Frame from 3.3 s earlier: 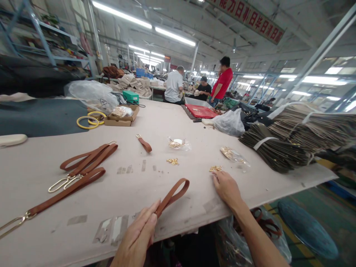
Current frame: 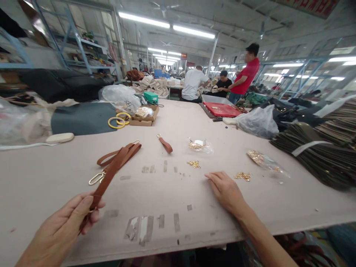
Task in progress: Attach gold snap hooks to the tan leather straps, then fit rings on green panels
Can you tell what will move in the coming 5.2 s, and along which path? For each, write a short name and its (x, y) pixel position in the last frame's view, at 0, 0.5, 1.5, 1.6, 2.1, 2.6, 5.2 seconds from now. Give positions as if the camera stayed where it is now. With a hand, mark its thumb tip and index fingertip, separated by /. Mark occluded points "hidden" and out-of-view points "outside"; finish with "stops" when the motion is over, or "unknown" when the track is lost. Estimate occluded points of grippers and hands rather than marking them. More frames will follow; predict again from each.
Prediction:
tan leather strap with gold snap hook: (107, 180) (155, 185) (190, 192) (192, 193) (199, 203) hidden outside
left hand: (94, 195)/(100, 203) (147, 205)/(150, 199) (184, 220)/(192, 210) (184, 221)/(192, 211) (189, 236)/(196, 221) unknown
right hand: (211, 180)/(205, 177) (199, 166)/(200, 168) (185, 219)/(185, 221) (185, 221)/(185, 223) (188, 231)/(195, 233) (238, 179)/(234, 178) outside

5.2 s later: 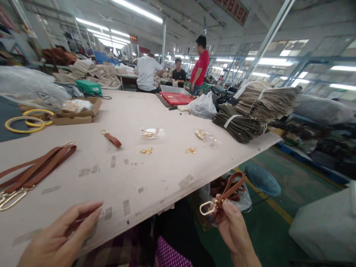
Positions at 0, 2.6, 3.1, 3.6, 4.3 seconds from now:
tan leather strap with gold snap hook: (31, 173) (31, 173) (31, 173) (51, 168) (64, 190)
tan leather strap with gold snap hook: (43, 172) (43, 172) (43, 172) (59, 164) (73, 193)

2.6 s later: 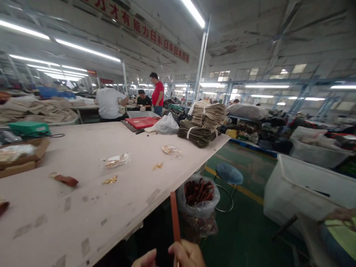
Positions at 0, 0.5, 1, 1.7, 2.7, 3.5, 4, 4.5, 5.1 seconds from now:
tan leather strap with gold snap hook: outside outside outside outside outside (111, 214) (118, 218) (124, 219) (115, 208)
tan leather strap with gold snap hook: outside outside outside (5, 263) outside stops

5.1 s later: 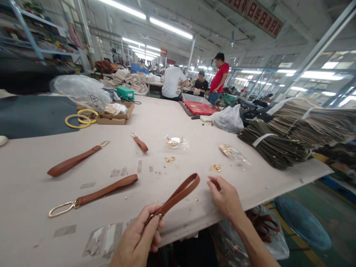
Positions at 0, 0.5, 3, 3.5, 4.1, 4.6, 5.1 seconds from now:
tan leather strap with gold snap hook: (177, 196) (164, 196) hidden hidden hidden hidden hidden
tan leather strap with gold snap hook: (103, 192) (103, 192) (109, 187) (124, 187) (167, 200) (182, 208) (189, 218)
left hand: (161, 216)/(164, 210) (151, 214)/(151, 202) (85, 203)/(85, 201) (114, 202)/(118, 214) (157, 217)/(170, 226) (165, 236)/(175, 231) unknown
right hand: (209, 184)/(207, 182) (212, 169)/(210, 171) (246, 222)/(245, 215) (198, 200)/(196, 199) (161, 231)/(159, 235) (168, 243)/(173, 247) (175, 257)/(182, 250)

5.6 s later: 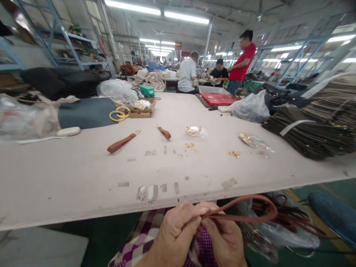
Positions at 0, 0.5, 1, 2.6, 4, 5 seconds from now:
tan leather strap with gold snap hook: (236, 211) (216, 192) hidden (208, 173) hidden hidden
tan leather strap with gold snap hook: (122, 142) (122, 142) (122, 142) (122, 142) (131, 135) (156, 174)
left hand: (202, 216)/(213, 212) (196, 207)/(201, 209) unknown
right hand: (204, 218)/(195, 214) (200, 206)/(197, 203) (231, 153)/(228, 153) (198, 193)/(197, 189) unknown

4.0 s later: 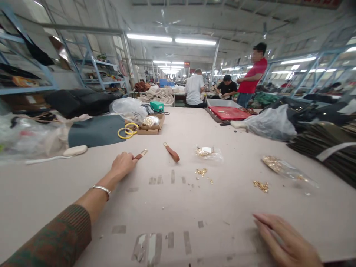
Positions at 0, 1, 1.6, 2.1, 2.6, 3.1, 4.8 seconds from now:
tan leather strap with gold snap hook: (137, 157) (161, 225) (196, 245) (201, 256) (205, 233) hidden outside
left hand: (140, 158)/(134, 162) (171, 221)/(174, 209) (201, 257)/(210, 232) (198, 265)/(213, 242) (206, 242)/(208, 225) unknown

